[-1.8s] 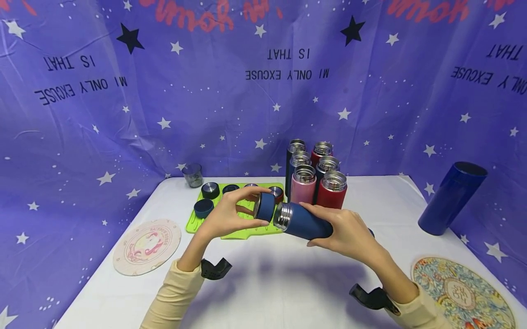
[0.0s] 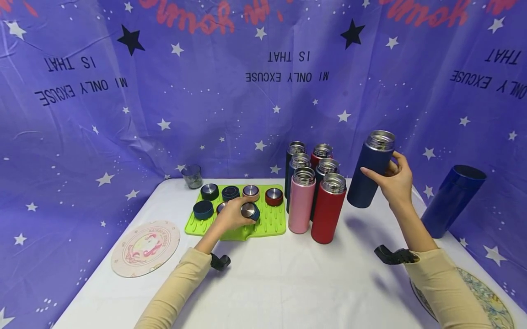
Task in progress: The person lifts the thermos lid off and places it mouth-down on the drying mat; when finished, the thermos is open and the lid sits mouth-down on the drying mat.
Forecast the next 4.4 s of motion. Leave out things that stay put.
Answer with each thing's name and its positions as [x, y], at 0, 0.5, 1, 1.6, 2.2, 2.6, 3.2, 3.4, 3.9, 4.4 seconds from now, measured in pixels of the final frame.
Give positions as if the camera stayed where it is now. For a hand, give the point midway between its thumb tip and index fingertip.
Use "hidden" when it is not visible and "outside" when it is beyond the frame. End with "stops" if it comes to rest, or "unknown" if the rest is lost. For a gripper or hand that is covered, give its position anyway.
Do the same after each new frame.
matte navy thermos body: [370, 170] [357, 175] [350, 177] stops
left hand: [255, 211] [252, 211] [251, 210] [247, 211] [226, 225] [220, 231] stops
right hand: [375, 160] [361, 164] [353, 168] [354, 175] [366, 189] [394, 196] [473, 196] [475, 196] [464, 195] [461, 193]

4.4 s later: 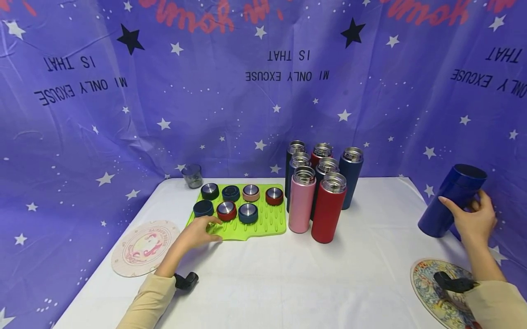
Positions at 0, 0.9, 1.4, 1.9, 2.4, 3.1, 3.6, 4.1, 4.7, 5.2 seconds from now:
glossy blue thermos body: [448, 206] [432, 211] [389, 232] [339, 244] [316, 241] [313, 238] [318, 242] [320, 235] [320, 241] [321, 235]
glossy blue lid with black top: [468, 176] [450, 177] [394, 195] [322, 216] [280, 223] [273, 223] [273, 224] [275, 219] [274, 226] [275, 219]
left hand: [220, 232] [236, 218] [259, 211] [285, 217] [285, 226] [281, 227] [279, 227] [279, 217] [279, 231] [279, 221]
right hand: [462, 192] [446, 196] [396, 217] [333, 234] [298, 235] [293, 229] stops

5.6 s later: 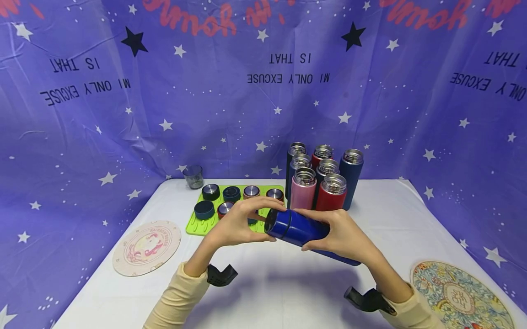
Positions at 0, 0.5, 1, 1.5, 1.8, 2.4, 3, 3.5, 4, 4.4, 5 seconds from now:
glossy blue thermos body: [323, 239] [324, 235] [322, 241] [323, 236] [324, 240] [324, 235] [327, 237] [326, 229] [349, 217] [373, 194] [368, 189]
glossy blue lid with black top: [278, 224] [278, 219] [277, 225] [276, 220] [278, 223] [279, 219] [280, 220] [271, 210] stops
left hand: [278, 226] [280, 220] [281, 229] [281, 219] [280, 227] [280, 219] [279, 222] [272, 213] stops
right hand: [297, 231] [297, 231] [296, 233] [296, 234] [298, 232] [300, 231] [302, 229] [309, 222] [342, 204] [374, 181] [374, 179]

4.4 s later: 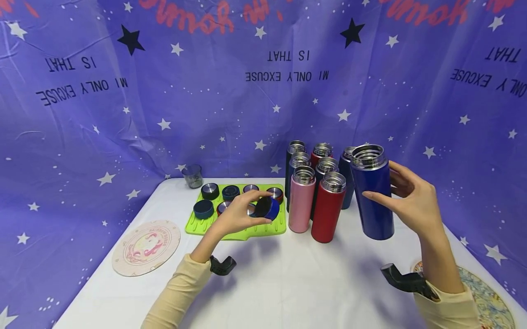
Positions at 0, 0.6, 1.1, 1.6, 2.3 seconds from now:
glossy blue thermos body: [373, 193] [368, 187] [360, 194] [354, 198] [354, 196]
right hand: [374, 179] [374, 177] [367, 184] [360, 188] [358, 189]

